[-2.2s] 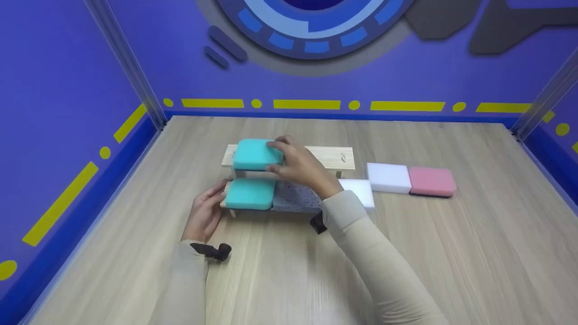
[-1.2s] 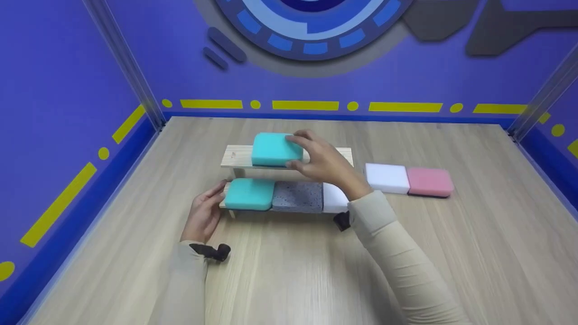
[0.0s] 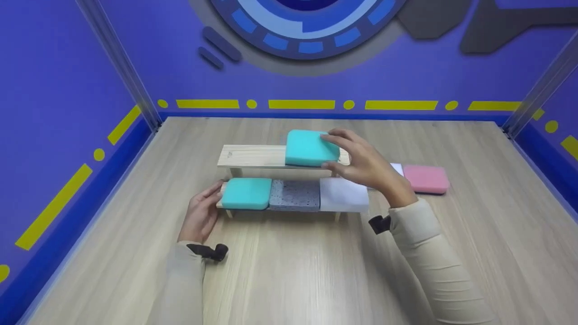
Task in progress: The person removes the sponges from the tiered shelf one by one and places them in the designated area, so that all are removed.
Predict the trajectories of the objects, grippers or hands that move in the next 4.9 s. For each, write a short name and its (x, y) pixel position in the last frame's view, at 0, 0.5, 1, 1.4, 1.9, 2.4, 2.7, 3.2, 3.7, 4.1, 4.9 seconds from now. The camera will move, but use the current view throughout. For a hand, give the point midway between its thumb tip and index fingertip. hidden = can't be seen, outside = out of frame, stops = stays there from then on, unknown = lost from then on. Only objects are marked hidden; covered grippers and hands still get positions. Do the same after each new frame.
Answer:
teal sponge: (312, 148) (331, 152) (345, 156) (354, 157) (369, 159) (382, 162) (386, 165) (397, 170) (400, 179) (397, 186) (390, 194)
right hand: (325, 155) (344, 158) (358, 164) (368, 166) (383, 168) (396, 171) (402, 173) (411, 179) (412, 186) (407, 192) (401, 199)

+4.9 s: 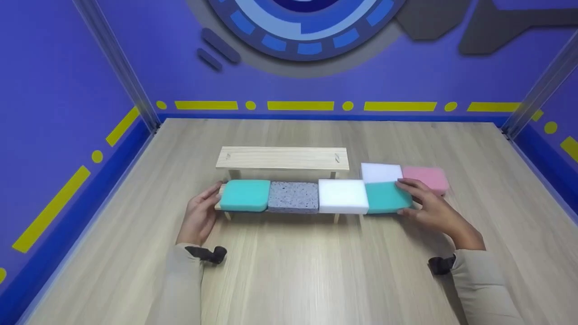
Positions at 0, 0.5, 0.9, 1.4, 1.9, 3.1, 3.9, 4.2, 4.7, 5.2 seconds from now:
right hand: (400, 201) (401, 202) (401, 203) (400, 203) (396, 198) (356, 199) (341, 201) stops

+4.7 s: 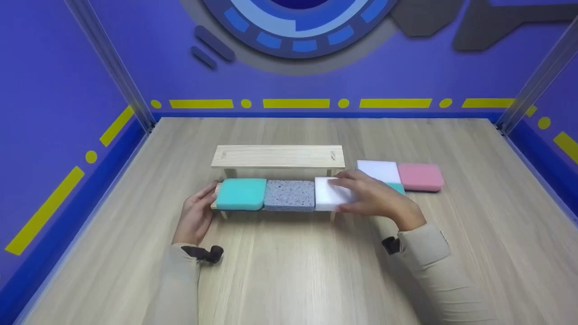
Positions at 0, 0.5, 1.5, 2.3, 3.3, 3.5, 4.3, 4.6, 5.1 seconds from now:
white sponge: (339, 194) (341, 193) (358, 195) (383, 194) (409, 196) (414, 196) (426, 195) (429, 195) (432, 194)
right hand: (336, 199) (339, 199) (359, 201) (382, 199) (409, 200) (414, 200) (425, 199) (428, 199) (432, 199)

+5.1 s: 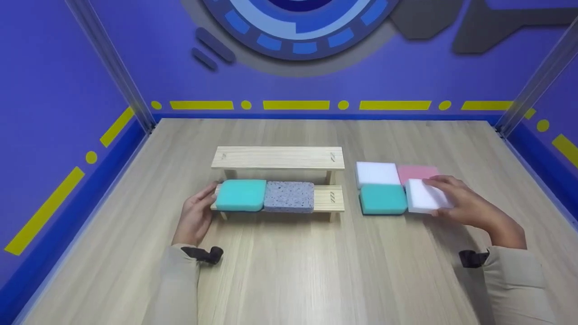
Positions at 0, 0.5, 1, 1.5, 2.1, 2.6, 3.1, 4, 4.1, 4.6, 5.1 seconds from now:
right hand: (431, 201) (433, 203) (430, 206) (429, 206) (429, 207) (428, 206) (416, 195) (375, 180) (369, 180) (340, 185) (310, 195)

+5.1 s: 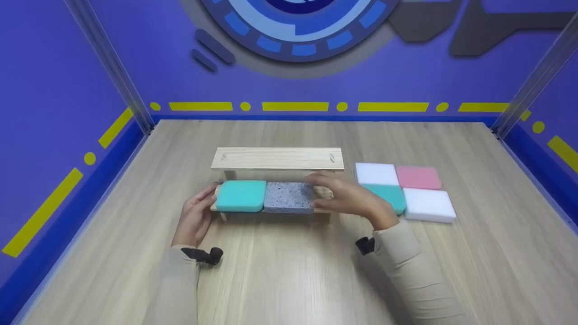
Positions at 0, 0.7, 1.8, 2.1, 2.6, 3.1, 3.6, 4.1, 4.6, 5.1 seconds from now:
gray speckled sponge: (289, 197) (289, 197) (291, 201) (294, 204) (298, 208) (304, 211) (312, 212) (327, 211) (342, 212) (361, 214)
right hand: (310, 196) (291, 201) (296, 207) (298, 209) (302, 213) (308, 217) (315, 217) (331, 215) (345, 216) (364, 218)

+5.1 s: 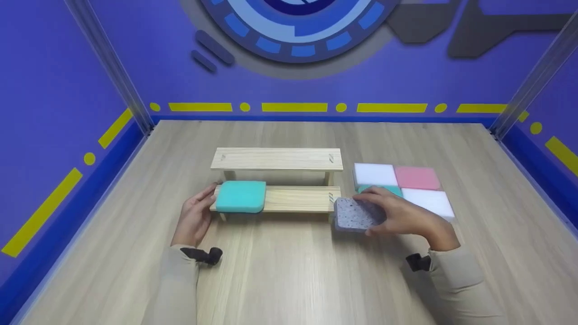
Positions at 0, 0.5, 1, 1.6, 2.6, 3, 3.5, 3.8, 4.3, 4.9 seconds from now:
gray speckled sponge: (359, 214) (374, 218) (377, 220) (380, 223) stops
right hand: (363, 218) (376, 221) (379, 225) (382, 227) (382, 229) (382, 229) (379, 219) (370, 208) (344, 197) (301, 195)

